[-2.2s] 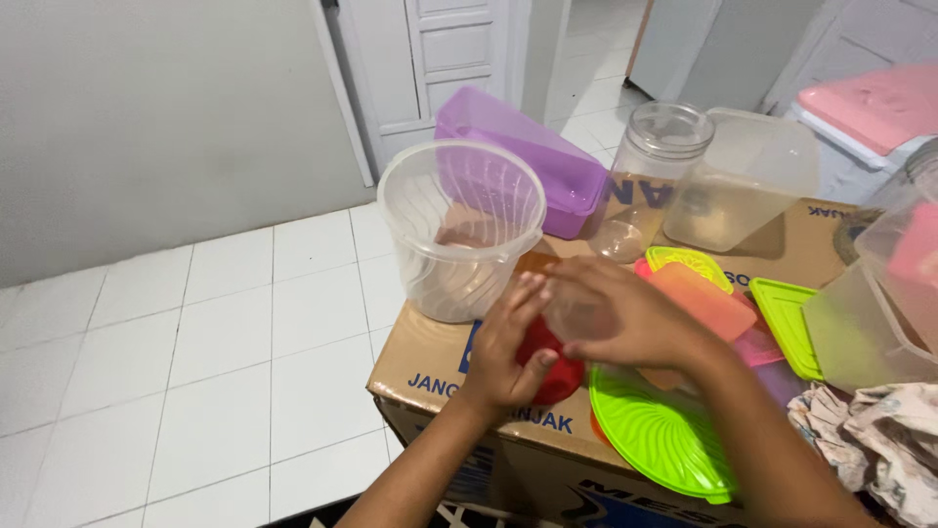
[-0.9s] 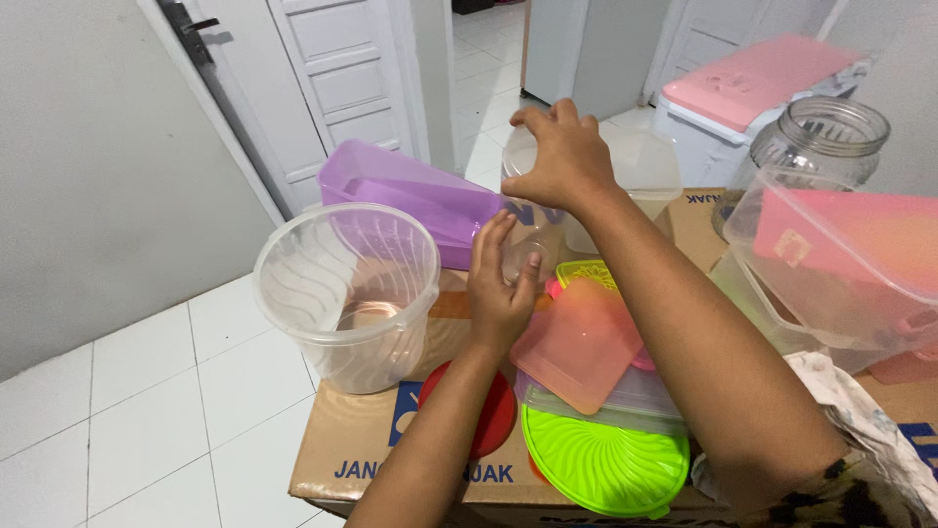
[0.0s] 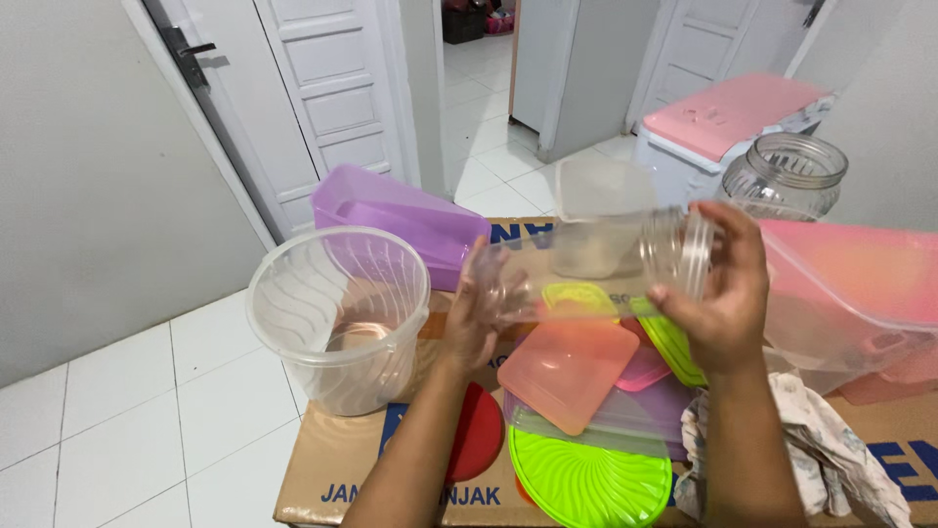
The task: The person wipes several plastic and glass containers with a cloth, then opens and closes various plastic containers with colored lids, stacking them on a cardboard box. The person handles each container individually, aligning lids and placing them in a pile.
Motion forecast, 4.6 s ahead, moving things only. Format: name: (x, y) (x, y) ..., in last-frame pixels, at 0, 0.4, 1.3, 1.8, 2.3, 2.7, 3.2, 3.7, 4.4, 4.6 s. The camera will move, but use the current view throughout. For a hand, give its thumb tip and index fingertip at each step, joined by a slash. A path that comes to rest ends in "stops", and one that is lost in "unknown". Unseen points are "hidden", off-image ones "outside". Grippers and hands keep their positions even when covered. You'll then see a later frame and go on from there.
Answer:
clear round screw lid: (698, 255) (678, 312) (680, 334) (686, 335) (694, 312) (687, 239) (535, 195) (505, 134) (535, 165) (540, 166)
tall clear plastic jar: (589, 268) (580, 300) (583, 316) (585, 316) (589, 305) (594, 268) (525, 245) (516, 195) (533, 211) (536, 213)
frosted square container: (605, 213) (605, 213) (605, 213) (605, 213) (605, 213) (605, 213) (605, 213) (614, 217) (627, 213) (631, 216)
left hand: (465, 279)/(479, 240) (485, 280)/(488, 242) (495, 290)/(491, 247) (496, 285)/(496, 248) (503, 293)/(491, 246) (516, 284)/(479, 239) (543, 304)/(469, 248) (552, 258)/(478, 212) (551, 260)/(495, 226) (553, 263)/(487, 228)
right hand: (650, 287)/(699, 209) (642, 345)/(686, 262) (709, 328)/(716, 272) (707, 354)/(722, 269) (693, 306)/(692, 255) (654, 238)/(681, 175) (606, 170)/(594, 133) (611, 230)/(621, 226) (608, 255)/(617, 212) (609, 258)/(618, 208)

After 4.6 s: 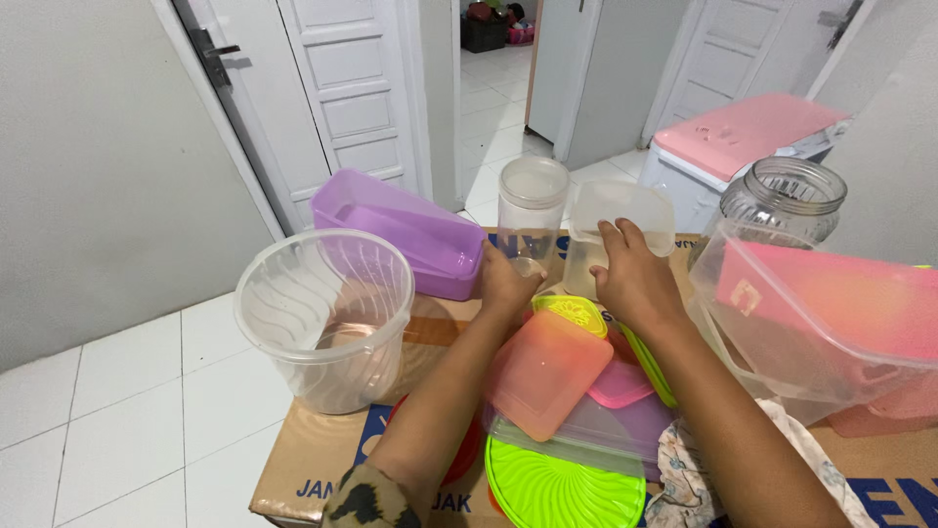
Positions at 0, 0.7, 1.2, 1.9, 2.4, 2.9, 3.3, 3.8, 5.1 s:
translucent orange rectangular lid: (548, 374) (543, 373) (547, 352) (634, 390) (669, 378) (785, 352) (843, 365) (750, 313) (518, 363)
translucent pale pink lid: hidden hidden hidden hidden (567, 368) (620, 380) (628, 394) stops
small lime green square container: hidden hidden hidden outside outside outside outside (916, 308) (636, 345)
left hand: (543, 275)/(480, 237) (540, 347)/(508, 338) (515, 307)/(509, 314) (568, 352)/(599, 343) (547, 354)/(551, 332) (599, 342)/(552, 307) (772, 344)/(721, 276) (707, 314)/(654, 272) (513, 371)/(462, 335)
right hand: (595, 273)/(606, 224) (598, 363)/(596, 336) (604, 363)/(611, 313) (594, 441)/(658, 333) (610, 445)/(665, 331) (811, 425)/(705, 328) (841, 447)/(846, 372) (908, 273)/(890, 243) (690, 365)/(683, 352)

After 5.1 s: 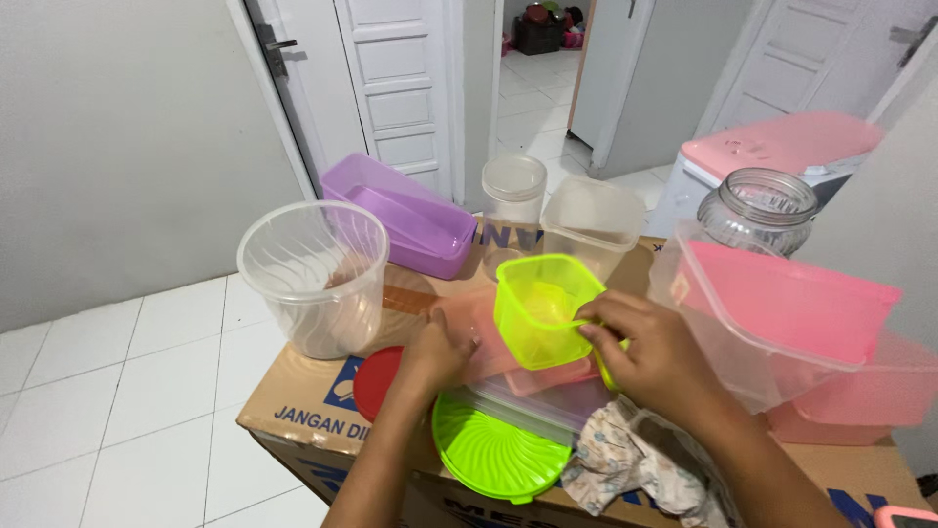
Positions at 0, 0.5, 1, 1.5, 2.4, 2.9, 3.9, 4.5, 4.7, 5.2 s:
translucent orange rectangular lid: (476, 331) (411, 305) stops
translucent pale pink lid: (554, 373) (554, 373) (488, 354) (459, 314) stops
small lime green square container: (548, 309) (477, 291) (474, 301) (477, 306) (472, 306) (489, 316) (493, 336) (493, 324) stops
small lime green flower-embossed lid: (540, 297) (540, 297) (540, 297) (542, 307) (559, 306) (513, 273) (490, 321) (485, 348) (492, 350) (496, 342)
left hand: (472, 339)/(433, 303) (491, 326)/(445, 256) (485, 325)/(451, 270) (488, 332)/(452, 273) (483, 331)/(454, 277) (493, 359)/(459, 274) (492, 370)/(464, 305) (479, 307)/(480, 286) (488, 317)/(486, 287) (491, 342)/(473, 283)
right hand: (585, 328)/(585, 319) (535, 314)/(537, 276) (531, 353)/(527, 330) (551, 338)/(548, 312) (581, 304)/(583, 302) (543, 299)/(541, 272) (531, 327)/(546, 301) (524, 329)/(533, 295) (528, 323)/(539, 298) (527, 320)/(526, 306)

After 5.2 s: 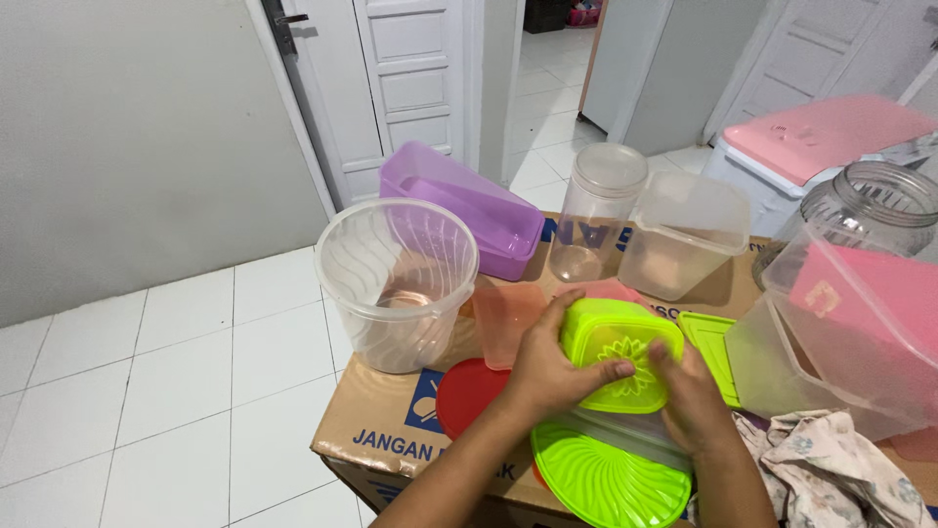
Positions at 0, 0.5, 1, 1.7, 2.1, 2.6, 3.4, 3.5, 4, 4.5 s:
translucent orange rectangular lid: (509, 320) hidden hidden (608, 280) (667, 304) (598, 344) (609, 329) (606, 328) (587, 371) (593, 387)
translucent pale pink lid: (598, 292) (598, 292) (598, 292) (598, 292) (598, 292) (598, 292) (645, 333) (643, 332) (617, 386) (626, 411)
small lime green square container: (619, 343) (530, 308) (530, 320) (539, 297) (523, 312) (497, 325) stops
small lime green flower-embossed lid: (624, 364) (540, 340) (529, 318) (539, 294) (527, 296) (502, 311) stops
bright pink rectangular lid: (669, 378) (669, 378) (669, 378) (669, 378) (669, 378) (669, 378) (644, 373) (642, 371) (644, 342) (723, 372)
left hand: (628, 366)/(584, 294) (533, 348)/(479, 269) (484, 308)/(515, 284) (498, 298)/(508, 279) (512, 287)/(518, 287) (587, 326)/(546, 281) (621, 378)/(613, 343) (621, 382)/(612, 347) (602, 379)/(594, 331) (622, 369)/(617, 324)
right hand: (655, 338)/(632, 316) (537, 354)/(529, 323) (523, 349)/(515, 318) (643, 303)/(649, 303) (722, 346)/(730, 345) (612, 418)/(621, 408) (645, 396)/(655, 391) (642, 390)/(652, 388) (693, 354)/(701, 357) (835, 371)/(839, 378)

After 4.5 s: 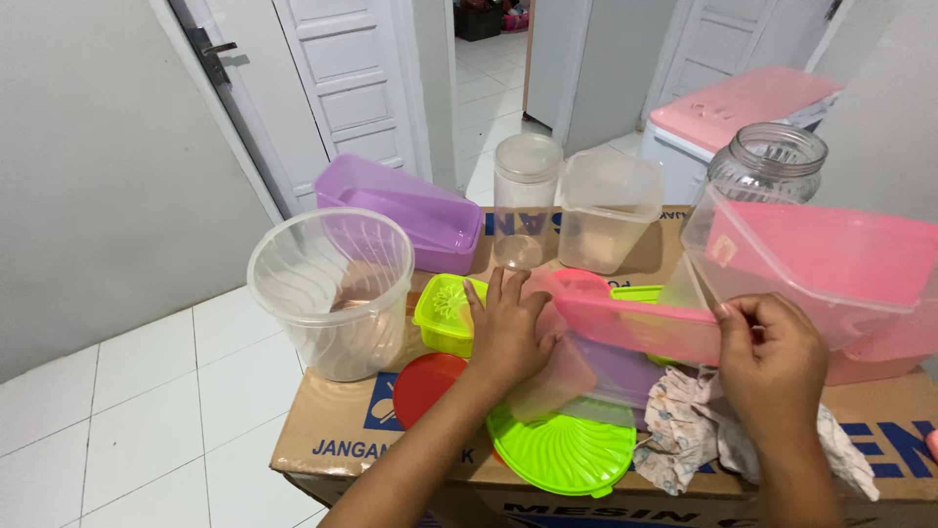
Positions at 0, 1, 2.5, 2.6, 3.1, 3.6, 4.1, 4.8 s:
translucent orange rectangular lid: (539, 361) (533, 293) stops
bright pink rectangular lid: (638, 324) (642, 263) (571, 296) (577, 307) (602, 288) (625, 291) (646, 317) (620, 339)
bright pink rectangular container: (824, 261) (824, 261) (573, 304) (577, 314) (595, 287) (610, 295) (604, 320) (597, 324)
left hand: (556, 338)/(546, 297) (613, 270)/(600, 220) (551, 303)/(532, 286) (557, 308)/(535, 290) (576, 302)/(544, 274) (588, 309)/(567, 270) (614, 344)/(572, 263) (608, 313)/(546, 241)
right hand: (724, 306)/(730, 312) (866, 256)/(904, 200) (654, 339)/(647, 326) (653, 329)/(650, 309) (625, 326)/(633, 296) (670, 322)/(660, 294) (666, 349)/(659, 281) (664, 332)/(684, 269)

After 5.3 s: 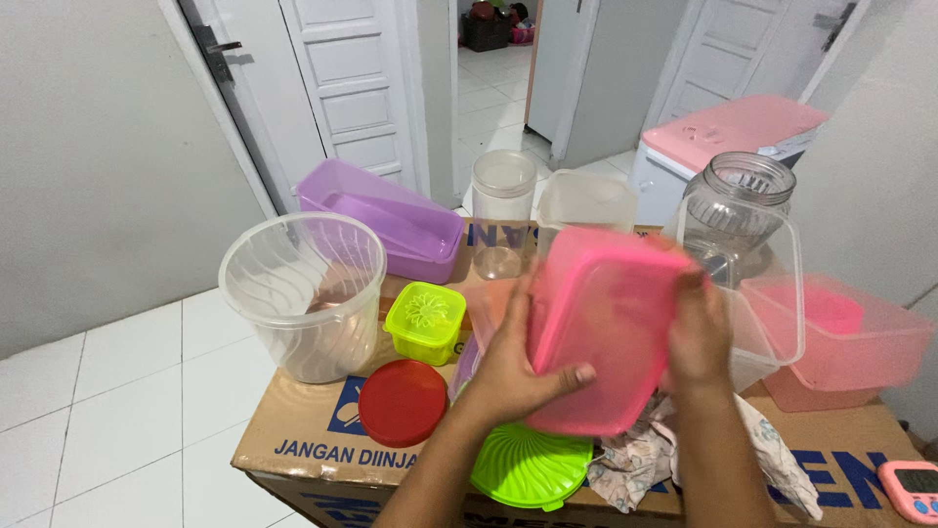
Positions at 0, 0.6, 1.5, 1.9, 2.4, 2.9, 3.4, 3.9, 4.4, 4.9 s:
translucent orange rectangular lid: (490, 309) (490, 309) (490, 309) (490, 309) (490, 309) (507, 306) (502, 288) (693, 277) (653, 304) (597, 338)
bright pink rectangular lid: (613, 340) (604, 264) (565, 115) (521, 114) (506, 113) stops
bright pink rectangular container: (598, 323) (601, 271) (557, 139) (518, 144) (505, 145) stops
small round pink cup: (828, 315) (828, 315) (828, 315) (828, 315) (828, 315) (828, 315) (828, 315) (828, 315) (802, 313) (858, 261)
left hand: (591, 374)/(528, 260) (569, 336)/(539, 287) (463, 212)/(471, 201) (444, 226)/(456, 217) (456, 237)/(466, 228) (463, 263)/(475, 254) (490, 280)/(496, 270) (619, 278)/(595, 239) (571, 289)/(535, 261) (542, 313)/(498, 274)
right hand: (701, 264)/(651, 237) (660, 311)/(625, 291) (621, 157)/(597, 164) (559, 127)/(550, 152) (555, 138)/(566, 156) (492, 354)/(495, 304) (543, 331)/(534, 293) (703, 358)/(708, 296) (818, 326)/(804, 319) (897, 281)/(892, 273)

